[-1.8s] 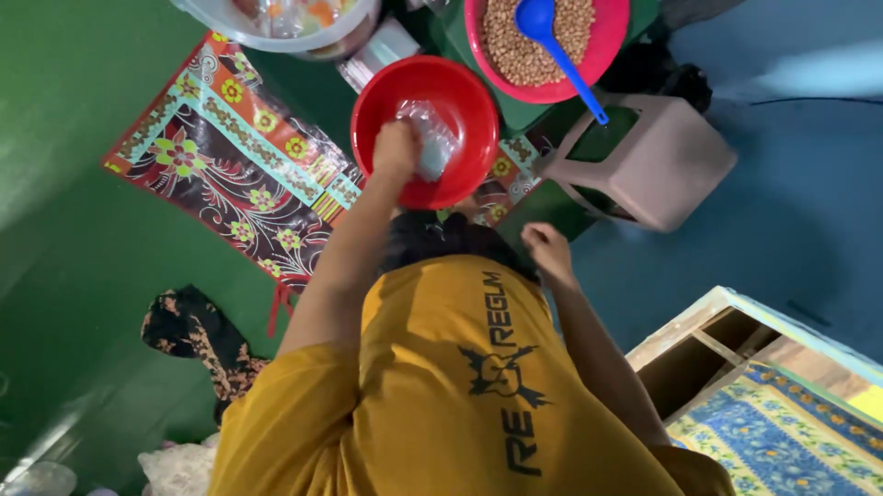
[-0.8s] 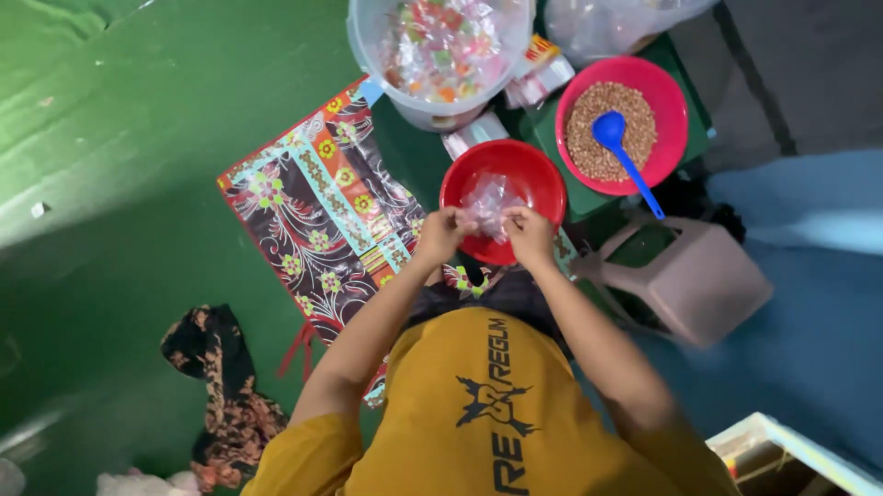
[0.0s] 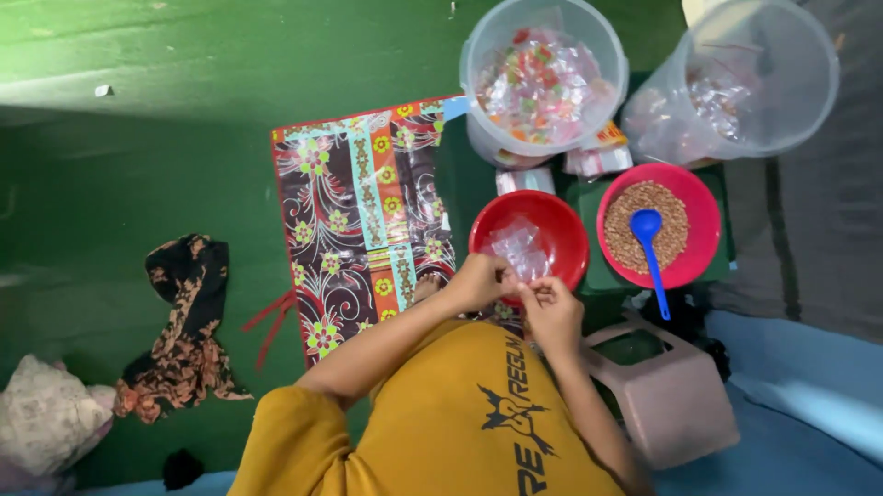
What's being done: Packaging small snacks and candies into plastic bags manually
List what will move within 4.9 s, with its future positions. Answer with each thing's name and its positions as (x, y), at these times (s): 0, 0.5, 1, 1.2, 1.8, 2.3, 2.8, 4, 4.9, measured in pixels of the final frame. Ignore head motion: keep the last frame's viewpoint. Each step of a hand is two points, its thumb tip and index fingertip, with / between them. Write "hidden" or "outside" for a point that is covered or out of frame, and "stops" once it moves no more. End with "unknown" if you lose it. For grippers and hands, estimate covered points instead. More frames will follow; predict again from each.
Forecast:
blue plastic ladle: (651, 256) (651, 256) (651, 256) (651, 256) (651, 256) (651, 256) (659, 228) (606, 267) (649, 267)
small clear zip bag: (520, 285) (499, 282) (545, 289) (536, 296) (517, 265) (511, 257) (501, 249) (532, 248) (518, 241)
left hand: (520, 288)/(515, 286) (502, 294)/(500, 288) (537, 295)/(540, 293) (525, 307)/(529, 300) (511, 272)/(512, 268) (514, 271)/(521, 274) (495, 254)/(498, 253) (533, 245)/(533, 245) (512, 242)/(519, 238)
right hand: (519, 287)/(531, 287) (500, 284)/(508, 281) (553, 296)/(556, 296) (546, 300)/(543, 293) (521, 276)/(530, 268) (633, 305)/(638, 308) (672, 257)/(678, 252) (622, 309)/(628, 295) (658, 314)/(661, 306)

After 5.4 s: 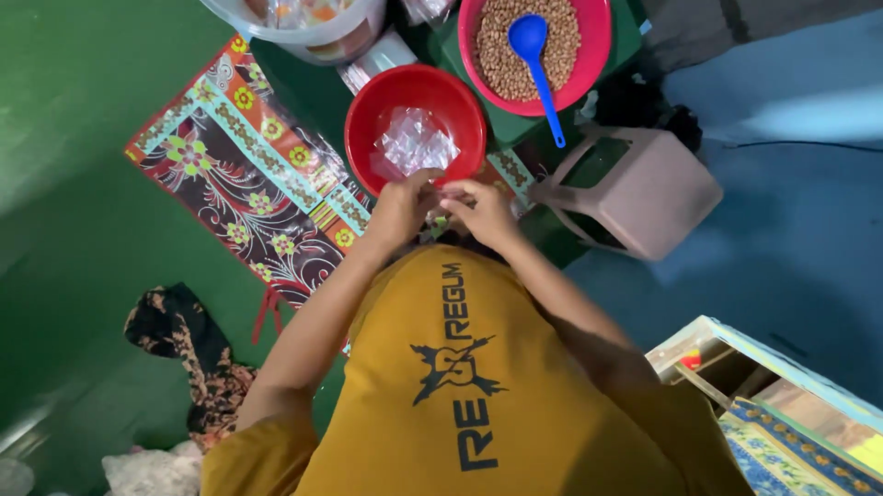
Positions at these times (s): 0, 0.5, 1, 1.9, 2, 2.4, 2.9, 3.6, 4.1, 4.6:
small clear zip bag: (433, 197) (434, 212) (492, 234) hidden hidden hidden hidden hidden hidden hidden
small clear zip bag: hidden hidden hidden hidden hidden hidden hidden (420, 171) (406, 182) (413, 203)
left hand: (437, 204)/(445, 176) (435, 211)/(438, 208) (431, 123)/(435, 120) (405, 166)/(406, 163) (402, 162)/(403, 158) (404, 149)/(409, 142) (423, 150)/(427, 152) (419, 139)/(415, 143) (404, 190)/(405, 187) (423, 201)/(418, 201)
right hand: (440, 205)/(444, 190) (443, 210)/(440, 209) (504, 236)/(502, 236) (482, 160)/(477, 160) (481, 191)/(477, 189) (468, 208)/(466, 208) (476, 217)/(475, 213) (454, 206)/(468, 174) (425, 178)/(442, 158) (420, 197)/(424, 193)

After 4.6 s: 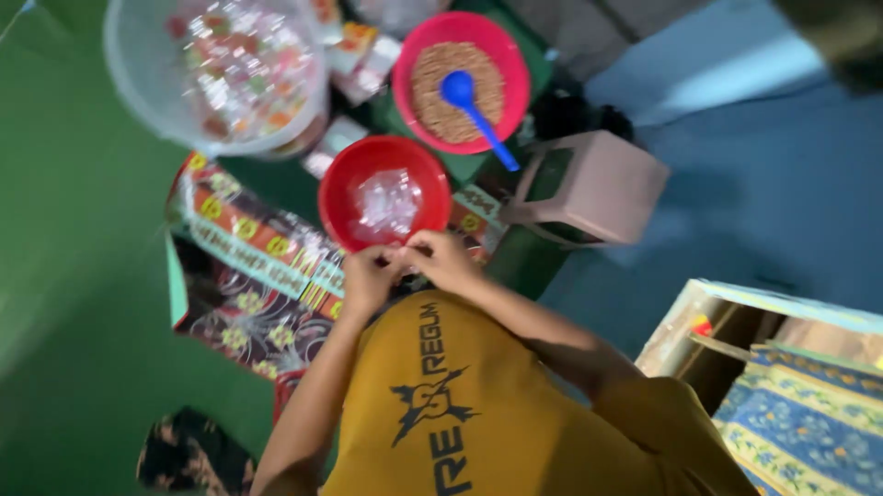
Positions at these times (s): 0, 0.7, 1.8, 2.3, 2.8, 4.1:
blue plastic ladle: (476, 116) (476, 116) (482, 102) (472, 110) (487, 134) (417, 185)
small clear zip bag: (399, 258) (403, 248) (411, 241) (367, 232) (382, 206) (382, 201)
left hand: (407, 253)/(402, 254) (403, 255)/(401, 253) (399, 250)/(402, 249) (360, 239)/(361, 236) (376, 202)/(379, 202) (381, 193)/(380, 191)
right hand: (404, 250)/(406, 246) (419, 251)/(427, 253) (513, 119)/(510, 109) (503, 125)/(497, 117) (540, 155)/(531, 146) (465, 211)/(457, 200)

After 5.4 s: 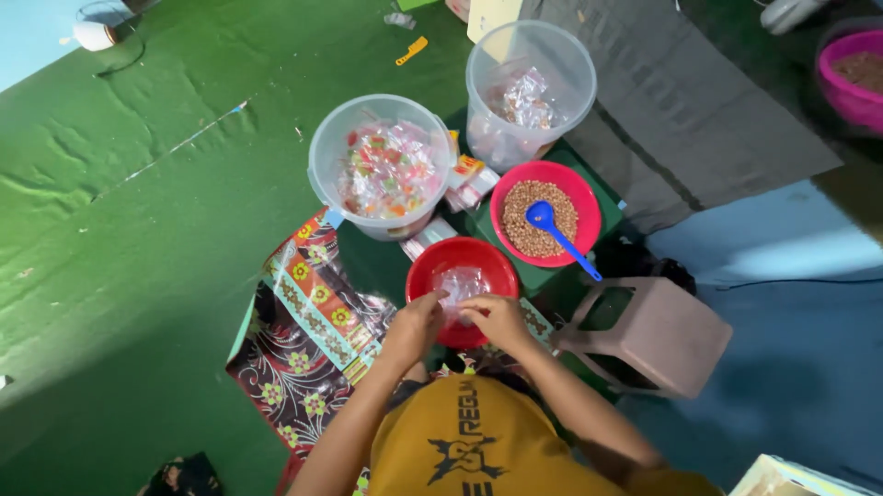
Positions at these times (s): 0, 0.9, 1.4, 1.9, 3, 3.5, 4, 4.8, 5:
small clear zip bag: (454, 313) (477, 322) (461, 322) (459, 334) hidden hidden hidden hidden hidden
stack of small zip bags: (428, 237) (428, 237) (428, 237) (428, 237) (428, 237) (428, 237) (391, 258) (334, 327) (335, 331)
clear wrapper with yellow label: (428, 237) (428, 237) (428, 237) (428, 237) (428, 237) (428, 237) (391, 258) (334, 327) (335, 331)
left hand: (443, 317)/(447, 304) (478, 327)/(478, 327) (462, 327)/(462, 324) (460, 335)/(460, 334) (404, 268)/(403, 274) (413, 255)/(408, 263) (365, 277)/(369, 284) (313, 349)/(319, 352) (315, 355)/(319, 363)
right hand: (459, 312)/(457, 305) (483, 325)/(482, 321) (468, 326)/(466, 318) (465, 333)/(465, 331) (520, 367)/(518, 369) (517, 383)/(516, 382) (504, 350)/(501, 341) (455, 282)/(454, 276) (451, 266)/(448, 263)

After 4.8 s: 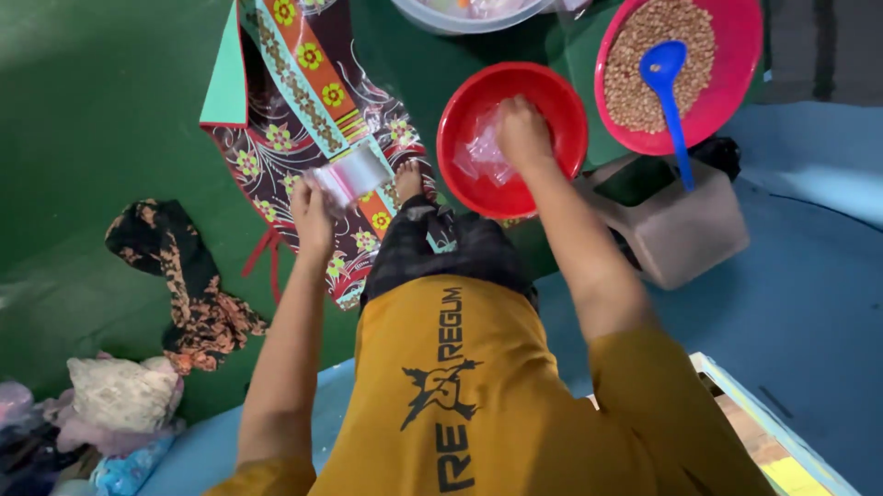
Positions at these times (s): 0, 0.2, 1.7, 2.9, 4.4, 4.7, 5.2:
stack of small zip bags: (349, 176) (348, 174) hidden hidden (573, 204) (578, 197) (518, 159)
clear wrapper with yellow label: (349, 176) (348, 174) hidden hidden (602, 219) (604, 211) (637, 176)
left hand: (313, 179)/(321, 186) (314, 182)/(319, 193) (535, 231)/(531, 227) (510, 213)/(510, 206) (558, 211)/(554, 209) (561, 209)/(552, 219) (512, 159)/(505, 159)
right hand: (504, 122)/(507, 115) (515, 112)/(513, 107) (536, 205)/(528, 211) (547, 220)/(549, 231) (620, 205)/(598, 198) (637, 191)/(605, 183) (669, 183)/(668, 176)

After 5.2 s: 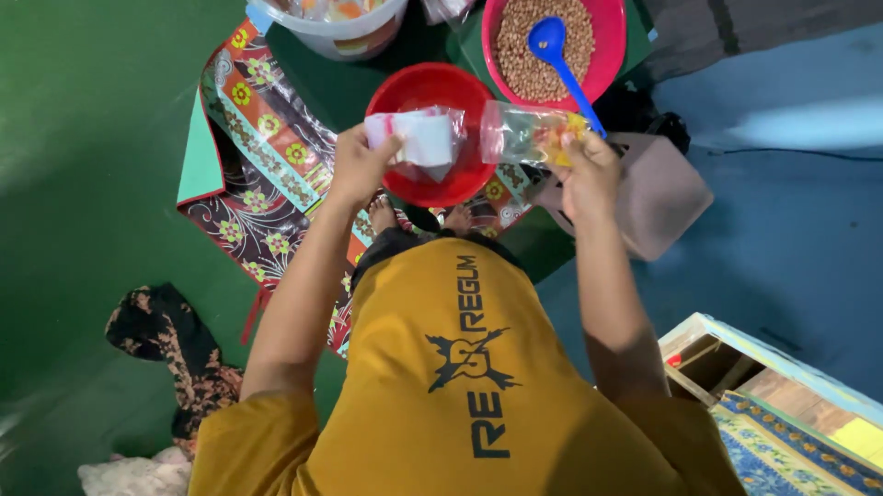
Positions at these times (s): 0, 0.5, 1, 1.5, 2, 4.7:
clear wrapper with yellow label: (531, 136) (521, 149) (464, 169) (456, 170) (428, 173) hidden
left hand: (407, 139)/(401, 141) (432, 144)/(410, 124) (438, 149)/(434, 141) (417, 151)/(415, 155) (388, 163)/(383, 163) (373, 324)/(366, 315)
right hand: (564, 137)/(563, 132) (543, 178)/(534, 185) (518, 187)/(523, 148) (481, 175)/(488, 182) (452, 180)/(459, 170) (561, 229)/(560, 232)

